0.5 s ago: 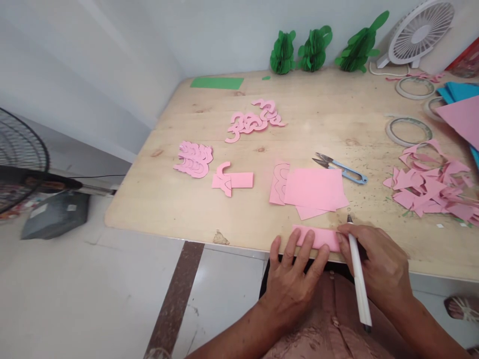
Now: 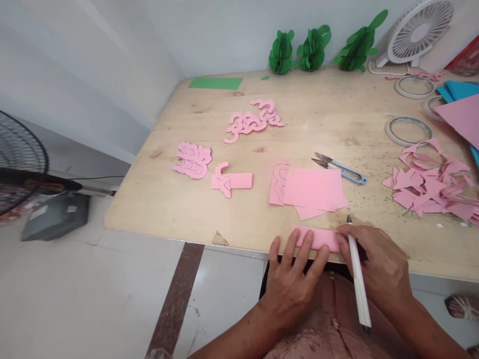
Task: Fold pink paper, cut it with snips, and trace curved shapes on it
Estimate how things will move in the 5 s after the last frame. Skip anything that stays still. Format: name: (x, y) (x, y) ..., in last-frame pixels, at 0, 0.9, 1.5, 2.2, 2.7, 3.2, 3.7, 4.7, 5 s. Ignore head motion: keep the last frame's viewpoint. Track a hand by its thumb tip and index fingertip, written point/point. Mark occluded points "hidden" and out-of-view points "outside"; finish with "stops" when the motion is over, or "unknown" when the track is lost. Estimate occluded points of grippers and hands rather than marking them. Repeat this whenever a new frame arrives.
white marker pen: (358, 274) (371, 280) (368, 279) (380, 284) (369, 280) (367, 279) (373, 304) (380, 309) (376, 303)
right hand: (341, 239)/(338, 236) (348, 243)/(348, 238) (351, 241)/(346, 238) (353, 243)/(348, 238) (350, 241)/(344, 238) (350, 242)/(344, 237) (347, 264)/(339, 260) (361, 274)/(347, 267) (356, 271)/(342, 262)

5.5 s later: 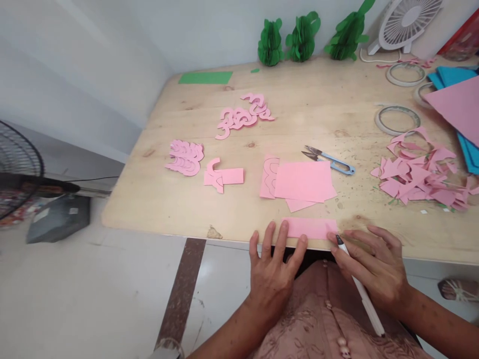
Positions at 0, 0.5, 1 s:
folded pink paper strip: (311, 228) (310, 230) (302, 237)
left hand: (290, 256)/(303, 239) (267, 260)/(279, 238) (279, 253)/(293, 243)
right hand: (344, 256)/(330, 252) (341, 255)/(332, 252) (334, 258)/(322, 255)

